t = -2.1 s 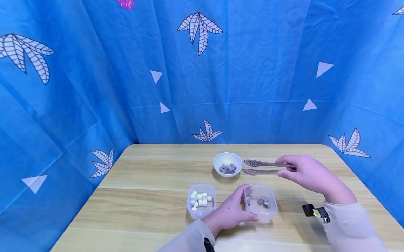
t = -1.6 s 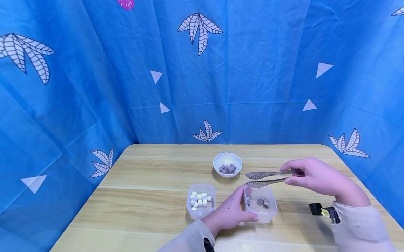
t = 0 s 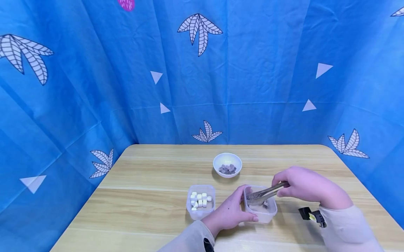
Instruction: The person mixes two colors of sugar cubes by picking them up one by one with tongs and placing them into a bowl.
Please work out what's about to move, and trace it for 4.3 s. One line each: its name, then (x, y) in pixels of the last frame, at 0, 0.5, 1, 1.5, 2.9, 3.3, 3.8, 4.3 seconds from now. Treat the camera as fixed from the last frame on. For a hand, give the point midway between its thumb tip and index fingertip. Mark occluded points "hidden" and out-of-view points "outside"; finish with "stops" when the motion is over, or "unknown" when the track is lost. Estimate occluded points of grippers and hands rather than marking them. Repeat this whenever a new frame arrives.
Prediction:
metal tongs: (268, 193) (273, 184) (267, 168) (259, 163) (273, 194) (269, 198) (270, 195) (271, 193)
brown sugar cube: (249, 202) (250, 189) (243, 169) (239, 161) (232, 167) hidden hidden hidden
right hand: (273, 194) (281, 185) (274, 171) (265, 167) (279, 195) stops

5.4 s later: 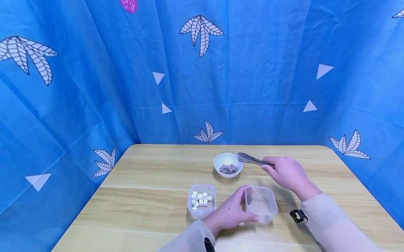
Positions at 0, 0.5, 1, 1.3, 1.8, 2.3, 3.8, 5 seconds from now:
metal tongs: (256, 161) (255, 161) (264, 167) (273, 186) (272, 196) (267, 189) (260, 165) (257, 162)
brown sugar cube: (241, 159) (239, 162) (235, 165) hidden hidden hidden hidden hidden
right hand: (260, 164) (258, 165) (270, 168) (280, 182) (283, 190) (273, 186) (268, 166) (262, 165)

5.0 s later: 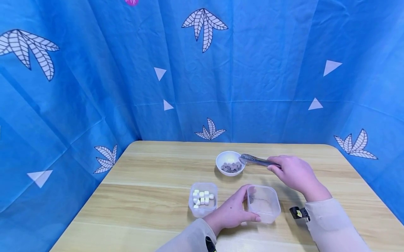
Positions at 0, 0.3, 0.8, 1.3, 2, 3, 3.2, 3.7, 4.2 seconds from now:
metal tongs: (260, 162) (262, 163) (272, 178) (273, 191) (268, 194) (269, 169) (263, 163) (259, 159) (258, 160)
brown sugar cube: hidden hidden hidden hidden (253, 201) (245, 169) (243, 161) (242, 159) (240, 164)
right hand: (266, 165) (268, 165) (280, 176) (278, 192) (274, 198) (273, 172) (268, 167) (262, 164) (261, 163)

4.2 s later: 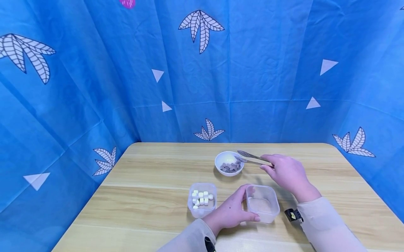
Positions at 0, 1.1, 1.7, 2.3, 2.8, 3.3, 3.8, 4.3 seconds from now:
metal tongs: (256, 159) (261, 156) (247, 165) (216, 186) (211, 191) (210, 192) (212, 191) (233, 166)
white sugar cube: (195, 192) (195, 192) (195, 192) (195, 192) (195, 192) (194, 195) (194, 193) (211, 166)
left hand: (256, 203) (241, 196) (195, 189) (192, 195) (196, 199) stops
right hand: (259, 162) (269, 160) (254, 168) (222, 187) (215, 192) (214, 195) (218, 192) (239, 168)

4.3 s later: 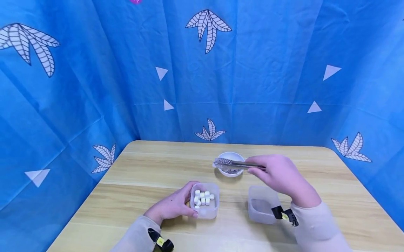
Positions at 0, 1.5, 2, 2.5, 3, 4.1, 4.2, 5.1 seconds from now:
metal tongs: (238, 165) (247, 156) (230, 167) (218, 185) (216, 188) (242, 167) (242, 167) (221, 182)
white sugar cube: (215, 165) (233, 162) hidden hidden hidden hidden hidden hidden
white sugar cube: (198, 193) (198, 193) (198, 193) (198, 193) (198, 191) (227, 169) (227, 169) hidden
right hand: (244, 168) (251, 158) (237, 169) (223, 186) (219, 189) (247, 171) (247, 170) (228, 181)

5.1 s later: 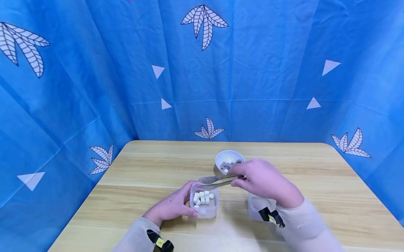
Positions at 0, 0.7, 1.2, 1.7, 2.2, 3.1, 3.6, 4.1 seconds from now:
metal tongs: (220, 181) (211, 195) (218, 185) (238, 166) (252, 159) (245, 163) (220, 183) (213, 188)
white sugar cube: (197, 195) (196, 199) (200, 189) (215, 168) (231, 160) hidden hidden hidden
right hand: (227, 181) (217, 196) (224, 185) (243, 168) (258, 161) (249, 165) (227, 183) (219, 188)

